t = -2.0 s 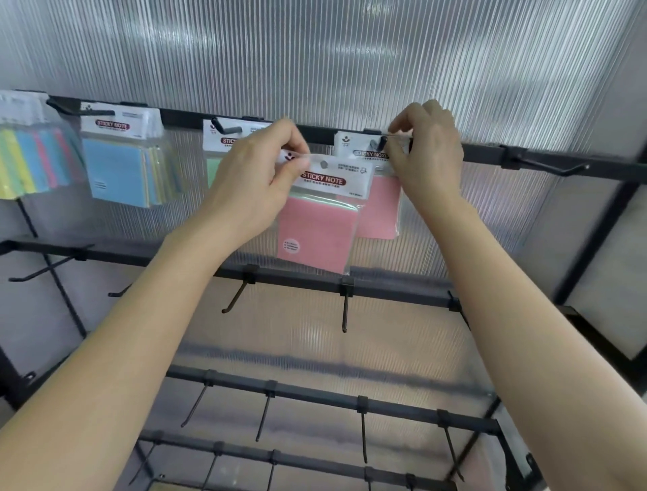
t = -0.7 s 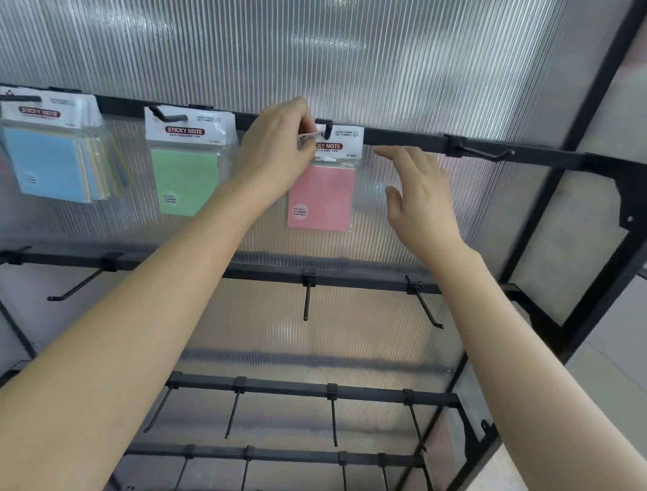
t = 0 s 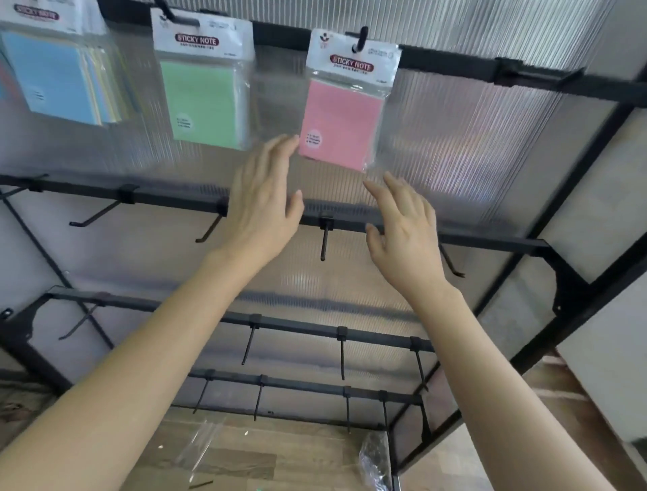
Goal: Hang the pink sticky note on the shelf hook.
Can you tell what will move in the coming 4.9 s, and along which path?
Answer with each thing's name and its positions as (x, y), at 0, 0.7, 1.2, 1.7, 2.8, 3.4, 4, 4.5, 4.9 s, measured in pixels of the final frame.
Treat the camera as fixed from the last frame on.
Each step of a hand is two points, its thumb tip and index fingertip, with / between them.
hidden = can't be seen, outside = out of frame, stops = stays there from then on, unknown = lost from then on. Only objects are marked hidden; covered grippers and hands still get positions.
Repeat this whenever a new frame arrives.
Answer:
left hand: (295, 189)/(292, 137) (162, 373)/(168, 326) outside outside outside outside outside outside outside
right hand: (376, 226)/(373, 185) (249, 382)/(254, 333) outside outside outside outside outside outside outside

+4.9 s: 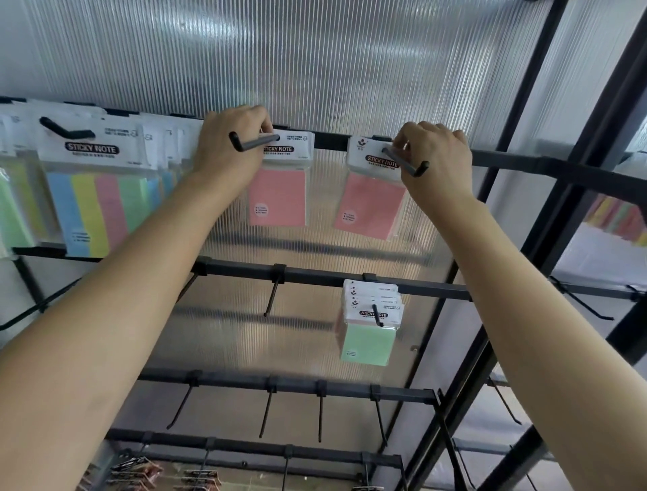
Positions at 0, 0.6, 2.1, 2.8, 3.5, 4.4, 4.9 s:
pink sticky note pack: (280, 180) (264, 192) (295, 393) outside outside outside outside
pink sticky note pack: (372, 189) (384, 205) (418, 428) outside outside outside outside
left hand: (267, 124)/(266, 130) (246, 125)/(249, 131) (290, 336)/(289, 334) (519, 473)/(514, 473) outside outside outside
right hand: (402, 138)/(402, 137) (429, 148)/(416, 149) (473, 384)/(460, 382) outside outside outside outside

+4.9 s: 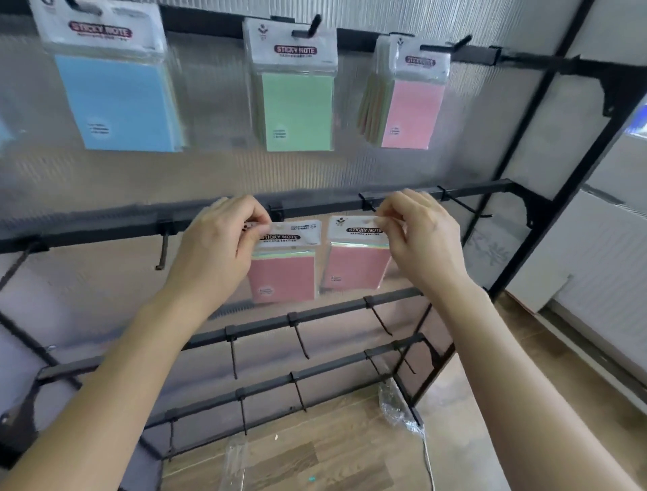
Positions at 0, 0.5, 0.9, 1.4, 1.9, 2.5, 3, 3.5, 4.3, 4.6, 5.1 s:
pink sticky note pack: (285, 262) (313, 205) (318, 187) (331, 175) (360, 151) (421, 104) (399, 106) (395, 106) (395, 106) hidden hidden
pink sticky note pack: (357, 253) (420, 173) (434, 105) (440, 97) (410, 99) hidden hidden hidden hidden hidden hidden
left hand: (260, 224)/(262, 229) (319, 157)/(317, 162) (329, 133)/(326, 137) (347, 115)/(345, 119) (386, 84)/(393, 86) (455, 30)/(456, 35) (420, 47)/(421, 42) (396, 102)/(397, 50) (231, 394)/(204, 342) outside unknown
right hand: (384, 217)/(384, 221) (439, 127)/(437, 130) (467, 42)/(461, 46) (474, 28)/(464, 35) (438, 40)/(438, 44) (477, 80)/(483, 39) (477, 103)/(478, 61) (453, 153)/(462, 96) (304, 355)/(278, 305) outside unknown

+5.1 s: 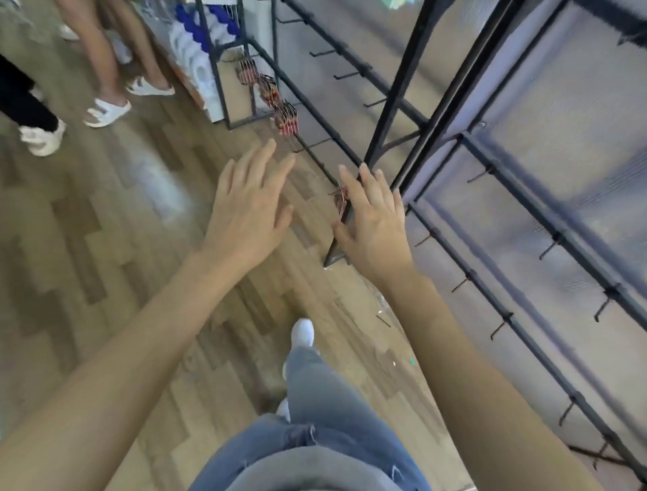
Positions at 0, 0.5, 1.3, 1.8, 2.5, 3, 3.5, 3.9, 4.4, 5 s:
left hand: (287, 201)/(286, 152) (226, 105)/(218, 67) outside outside outside outside outside outside outside outside
right hand: (336, 214)/(344, 162) (283, 120)/(281, 75) (222, 9)/outside outside outside outside outside outside outside outside

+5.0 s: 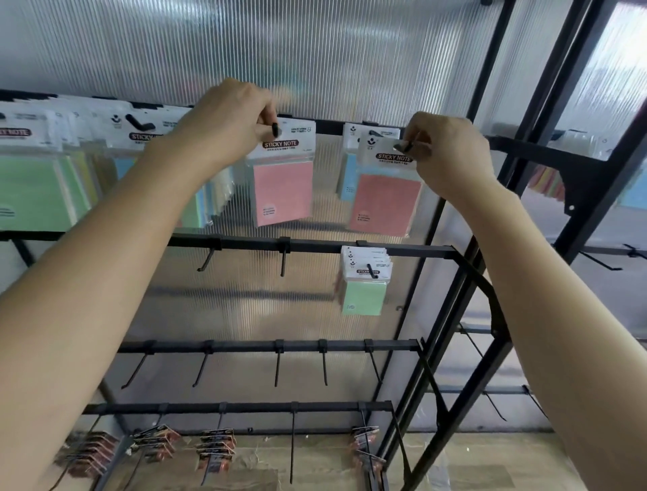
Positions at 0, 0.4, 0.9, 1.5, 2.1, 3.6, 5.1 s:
pink sticky note pack: (282, 173) (282, 180) (297, 220) (367, 307) (541, 354) outside outside
pink sticky note pack: (387, 188) (393, 187) (395, 230) (447, 326) (601, 372) outside outside
left hand: (279, 129)/(272, 119) (272, 125)/(268, 117) (290, 171)/(287, 163) (377, 274)/(377, 274) (596, 332)/(600, 335) outside outside
right hand: (415, 140)/(406, 136) (425, 134)/(423, 135) (420, 183)/(416, 184) (496, 306)/(489, 304) outside outside outside

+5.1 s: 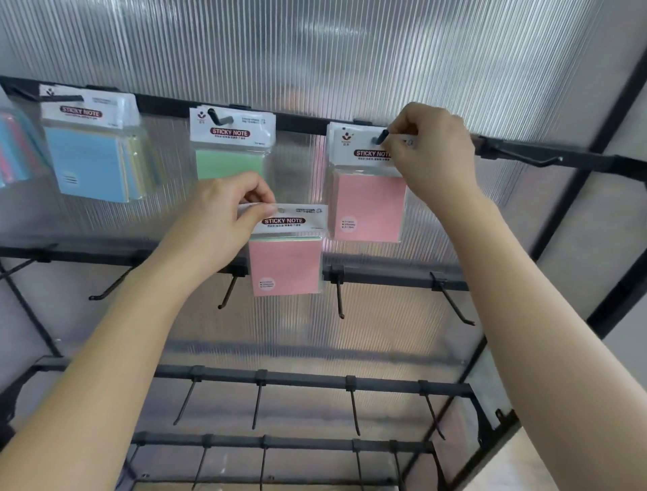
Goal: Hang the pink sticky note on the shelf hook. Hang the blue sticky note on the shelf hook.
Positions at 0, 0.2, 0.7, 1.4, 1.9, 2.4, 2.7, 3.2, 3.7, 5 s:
pink sticky note pack: (287, 250) (301, 235) (362, 182) (367, 189) (368, 185) (368, 185) (368, 185) hidden hidden hidden
left hand: (274, 202)/(275, 206) (292, 185)/(292, 188) (358, 122)/(357, 125) (373, 126)/(375, 129) (344, 158)/(331, 127) (290, 290)/(280, 240) (212, 356)/(197, 305) outside outside outside
right hand: (391, 131)/(386, 134) (386, 130)/(395, 132) (441, 178)/(445, 130) (451, 203)/(446, 157) (436, 229)/(435, 184) (363, 314)/(361, 257) (287, 363)/(276, 304) outside outside outside

